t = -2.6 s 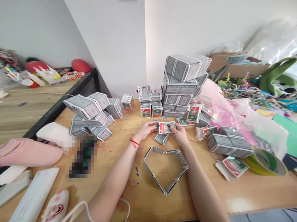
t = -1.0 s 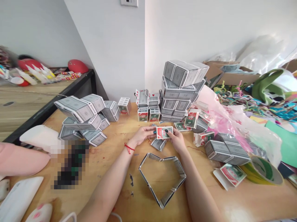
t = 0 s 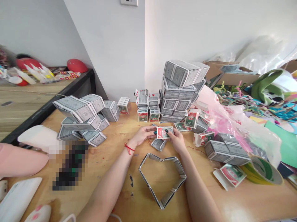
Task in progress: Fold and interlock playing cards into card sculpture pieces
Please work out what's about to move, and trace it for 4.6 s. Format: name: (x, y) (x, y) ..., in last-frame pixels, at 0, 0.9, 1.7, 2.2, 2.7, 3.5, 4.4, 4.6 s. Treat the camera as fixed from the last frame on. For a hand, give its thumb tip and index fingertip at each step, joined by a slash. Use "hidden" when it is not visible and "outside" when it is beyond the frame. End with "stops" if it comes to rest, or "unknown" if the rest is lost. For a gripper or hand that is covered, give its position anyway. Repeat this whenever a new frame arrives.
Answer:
left hand: (156, 134)/(158, 128) (157, 135)/(159, 129) (158, 133)/(160, 129) (158, 133)/(159, 130) (160, 135)/(160, 132) stops

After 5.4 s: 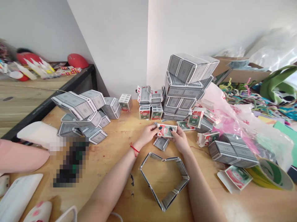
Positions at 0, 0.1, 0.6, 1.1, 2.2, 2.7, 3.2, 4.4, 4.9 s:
left hand: (163, 129)/(163, 130) (163, 130)/(163, 130) (162, 131)/(161, 134) (162, 132)/(162, 133) (161, 131)/(162, 131) (162, 130)/(163, 124) (165, 134)/(167, 126) (162, 130)/(165, 130) (156, 123)/(162, 126)

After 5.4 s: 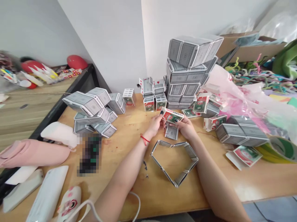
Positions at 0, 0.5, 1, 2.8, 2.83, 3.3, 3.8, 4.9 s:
red and green playing card box: (173, 117) (175, 118) (175, 117) (174, 118) (174, 118) (172, 121) (170, 120) (178, 102)
left hand: (163, 115)/(164, 120) (165, 120)/(166, 121) (168, 120)/(170, 119) (167, 119)/(167, 113) (167, 119)/(167, 113) (167, 120)/(165, 117) (166, 118)/(166, 118) (166, 121)/(167, 114)
right hand: (176, 121)/(176, 115) (179, 120)/(179, 117) (177, 123)/(175, 122) (177, 124)/(178, 115) (177, 124)/(178, 115) (176, 126)/(176, 117) (173, 128)/(174, 116) (177, 109)/(180, 91)

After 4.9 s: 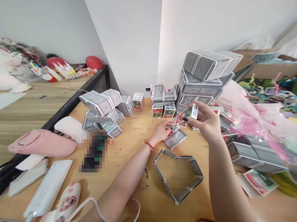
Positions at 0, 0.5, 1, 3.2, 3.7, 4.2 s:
red and green playing card box: (189, 113) (186, 116) (190, 118) (185, 117) (189, 118) (190, 119)
left hand: (172, 130)/(174, 122) (177, 136)/(174, 119) (178, 135)/(176, 121) (176, 133)/(171, 123) (170, 130)/(170, 123) unknown
right hand: (188, 120)/(193, 102) (189, 120)/(191, 104) (195, 123)/(195, 108) (190, 122)/(190, 108) (194, 122)/(195, 109) (192, 123)/(193, 110)

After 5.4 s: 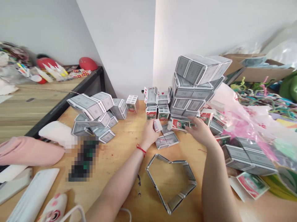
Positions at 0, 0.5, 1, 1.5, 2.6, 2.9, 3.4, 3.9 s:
red and green playing card box: (180, 125) (181, 126) (182, 125) (181, 125) (184, 126) (184, 126) (180, 125) (157, 139)
deck of playing cards: (157, 126) (157, 127) (157, 126) (156, 126) (151, 134) stops
left hand: (158, 130)/(158, 122) (153, 132)/(157, 122) (156, 132)/(155, 123) (160, 131)/(157, 123) (130, 145)/(132, 148) (122, 160)/(124, 162) (125, 160)/(127, 162) (159, 149)/(151, 127)
right hand: (186, 127)/(187, 118) (185, 126)/(184, 120) (186, 126)/(185, 121) (187, 126)/(185, 121) (174, 141)/(172, 139) (185, 133)/(183, 133) (182, 130)/(180, 130) (166, 143)/(170, 144)

